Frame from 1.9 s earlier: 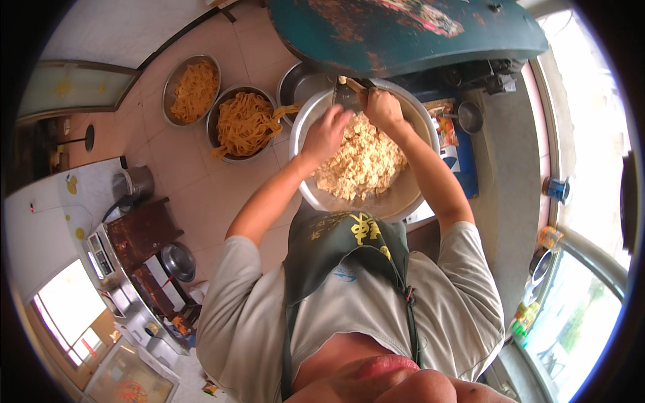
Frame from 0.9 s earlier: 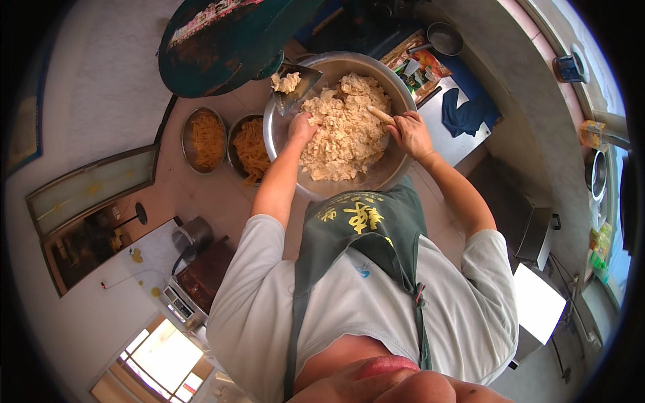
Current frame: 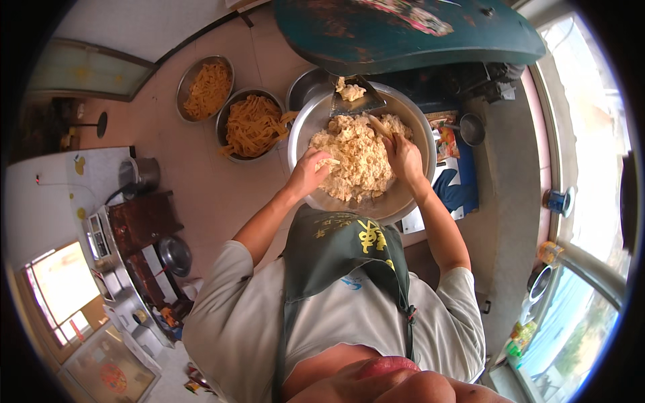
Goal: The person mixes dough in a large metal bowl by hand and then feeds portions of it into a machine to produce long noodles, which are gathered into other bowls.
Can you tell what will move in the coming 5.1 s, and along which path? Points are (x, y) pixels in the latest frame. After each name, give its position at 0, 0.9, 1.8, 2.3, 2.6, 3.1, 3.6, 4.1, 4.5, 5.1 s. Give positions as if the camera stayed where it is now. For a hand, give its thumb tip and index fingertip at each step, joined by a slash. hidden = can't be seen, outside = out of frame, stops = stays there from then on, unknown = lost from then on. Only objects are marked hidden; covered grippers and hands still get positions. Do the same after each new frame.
short wooden stick: (380, 128) (371, 88) (374, 103) (371, 108) (363, 92) (366, 93) (363, 113) (358, 141) (353, 170) (270, 139)
long yellow noodle strands: (287, 118) (287, 118) (287, 118) (287, 118) (287, 118) (287, 118) (287, 118) (309, 123) (292, 112) (225, 121)
handful of crumbly dough: (324, 163) (329, 162) (338, 140) (352, 91) (346, 88) (349, 84) hidden hidden hidden (348, 84)
left hand: (325, 165)/(330, 156) (337, 170)/(339, 164) (348, 148)/(345, 132) (343, 123)/(343, 104) (325, 174)/(329, 163) (279, 162)/(276, 154) (305, 134)/(308, 130) (328, 125)/(325, 122) (294, 117)/(295, 122) (212, 129)/(217, 130)
right hand: (385, 140)/(393, 142) (377, 95)/(386, 100) (376, 110)/(387, 118) (377, 115)/(386, 123) (361, 96)/(372, 98) (368, 95)/(379, 100) (399, 123)/(411, 128) (393, 161)/(393, 169) (341, 173)/(347, 178) (263, 132)/(257, 138)

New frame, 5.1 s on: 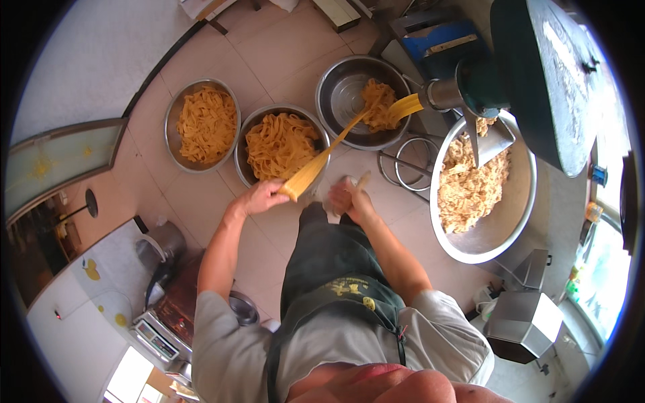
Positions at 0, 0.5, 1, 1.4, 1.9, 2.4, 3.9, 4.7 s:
short wooden stick: (361, 184) (290, 180) (293, 216) (365, 101) hidden hidden hidden hidden
long yellow noodle strands: (300, 181) (291, 160) (190, 177) (65, 232) (37, 289) (95, 286) (369, 119) (295, 165)
left hand: (287, 200)/(293, 199) (271, 157)/(283, 155) (172, 212)/(217, 198) unknown
right hand: (349, 177)/(339, 185) (277, 189)/(272, 181) (270, 226)/(262, 190) (376, 84)/(374, 84) unknown

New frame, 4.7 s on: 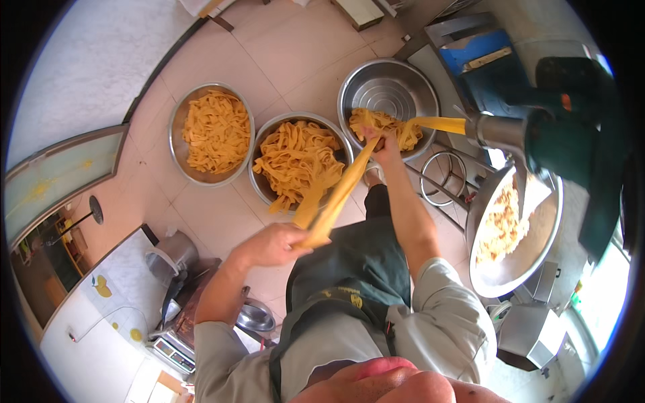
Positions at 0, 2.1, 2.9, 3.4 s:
long yellow noodle strands: (333, 207) hidden outside (271, 227)

